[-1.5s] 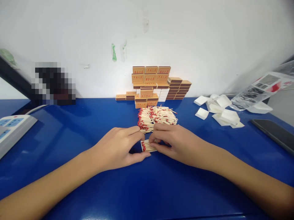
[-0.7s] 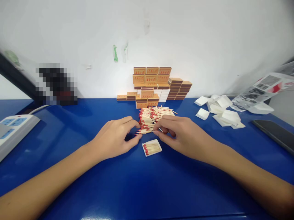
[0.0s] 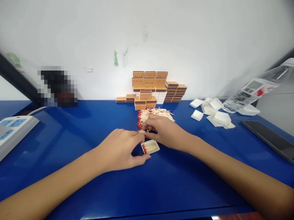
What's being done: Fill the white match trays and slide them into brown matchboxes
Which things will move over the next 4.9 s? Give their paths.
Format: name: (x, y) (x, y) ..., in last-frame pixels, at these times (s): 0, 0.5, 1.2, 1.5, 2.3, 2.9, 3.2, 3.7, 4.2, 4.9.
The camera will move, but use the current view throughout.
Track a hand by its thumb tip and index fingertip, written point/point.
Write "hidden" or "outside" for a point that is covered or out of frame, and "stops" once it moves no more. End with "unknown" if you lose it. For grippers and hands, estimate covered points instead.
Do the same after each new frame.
white match tray: (151, 147) (145, 151) (145, 149) (145, 148) (146, 144) stops
small bunch of red-tipped matches: (144, 132) (148, 134) (151, 136) (153, 136) (147, 142) stops
left hand: (148, 156)/(140, 147) (139, 157)/(135, 152) (140, 156)/(135, 151) (140, 155)/(134, 150) (142, 149)/(137, 144) stops
right hand: (144, 134)/(146, 133) (151, 135)/(156, 136) (155, 137)/(158, 137) (156, 137)/(159, 137) (153, 138)/(154, 139) (159, 143)/(159, 140) (160, 139)/(160, 143) (154, 140)/(153, 142) (155, 142)/(155, 145) (153, 141)/(156, 143)

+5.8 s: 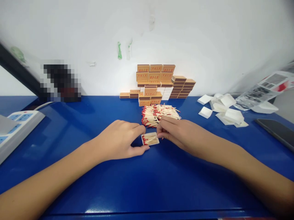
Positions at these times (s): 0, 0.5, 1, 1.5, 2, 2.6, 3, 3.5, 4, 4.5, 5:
right hand: (162, 133)/(162, 138) (162, 130)/(162, 134) (165, 131)/(169, 134) (162, 129)/(163, 131) (163, 130)/(166, 134) (162, 132)/(163, 133) (161, 130)/(162, 133) (162, 129)/(165, 132) (167, 128)/(167, 130) (157, 138)/(157, 139) (162, 132)/(164, 134)

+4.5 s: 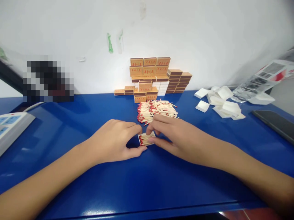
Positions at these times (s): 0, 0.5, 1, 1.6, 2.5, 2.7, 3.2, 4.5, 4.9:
single red-tipped match: (176, 142) (176, 142) (176, 142) (176, 142) (176, 142) (174, 139) (162, 122) hidden hidden
right hand: (153, 137)/(152, 137) (157, 130)/(159, 132) (150, 149)/(149, 152) (149, 142)/(152, 144) (182, 136)/(179, 135) (177, 137)/(181, 138) (164, 122)/(166, 128) (163, 134)/(163, 134) (156, 131)/(160, 134)

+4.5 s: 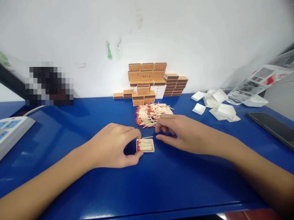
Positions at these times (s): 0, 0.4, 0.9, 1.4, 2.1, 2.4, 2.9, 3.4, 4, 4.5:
single red-tipped match: (147, 137) (148, 135) (169, 109) hidden hidden hidden hidden hidden hidden hidden
right hand: (160, 136)/(161, 135) (153, 133)/(158, 136) (168, 111)/(169, 114) (176, 123)/(182, 126) (155, 137)/(152, 138) (151, 141)/(153, 143) (161, 128)/(161, 131) (176, 120)/(175, 121) (175, 125)/(178, 124) (178, 127)/(180, 128)

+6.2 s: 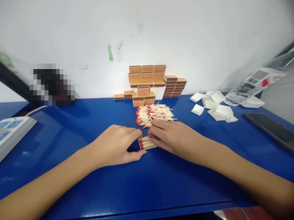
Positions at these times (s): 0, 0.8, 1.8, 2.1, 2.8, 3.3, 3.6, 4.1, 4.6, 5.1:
pinch of red-tipped matches: hidden hidden hidden hidden hidden (161, 126) (160, 127) (162, 127) (162, 127) (151, 140)
right hand: (152, 137)/(153, 139) (152, 136)/(154, 138) (153, 137)/(154, 139) (152, 139)/(148, 143) (170, 120)/(174, 122) (168, 126)/(172, 128) (166, 127)/(170, 128) (168, 128)/(172, 129) (170, 131)/(174, 130) (157, 141)/(159, 141)

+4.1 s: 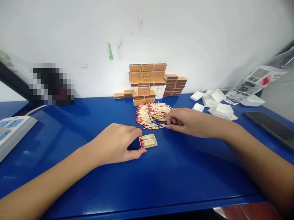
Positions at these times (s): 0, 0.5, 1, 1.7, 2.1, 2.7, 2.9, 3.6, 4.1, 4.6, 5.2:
pinch of red-tipped matches: (163, 125) (163, 125) (151, 138) (152, 137) (153, 135) (149, 140) (148, 141) hidden hidden hidden hidden
right hand: (168, 126)/(172, 127) (170, 129)/(174, 128) (157, 139)/(159, 139) (161, 137)/(165, 141) (163, 133)/(164, 137) (161, 141)/(162, 144) (160, 142)/(161, 147) (154, 143)/(146, 147) (160, 144)/(151, 152) (162, 142)/(151, 149) (164, 144)/(153, 153)

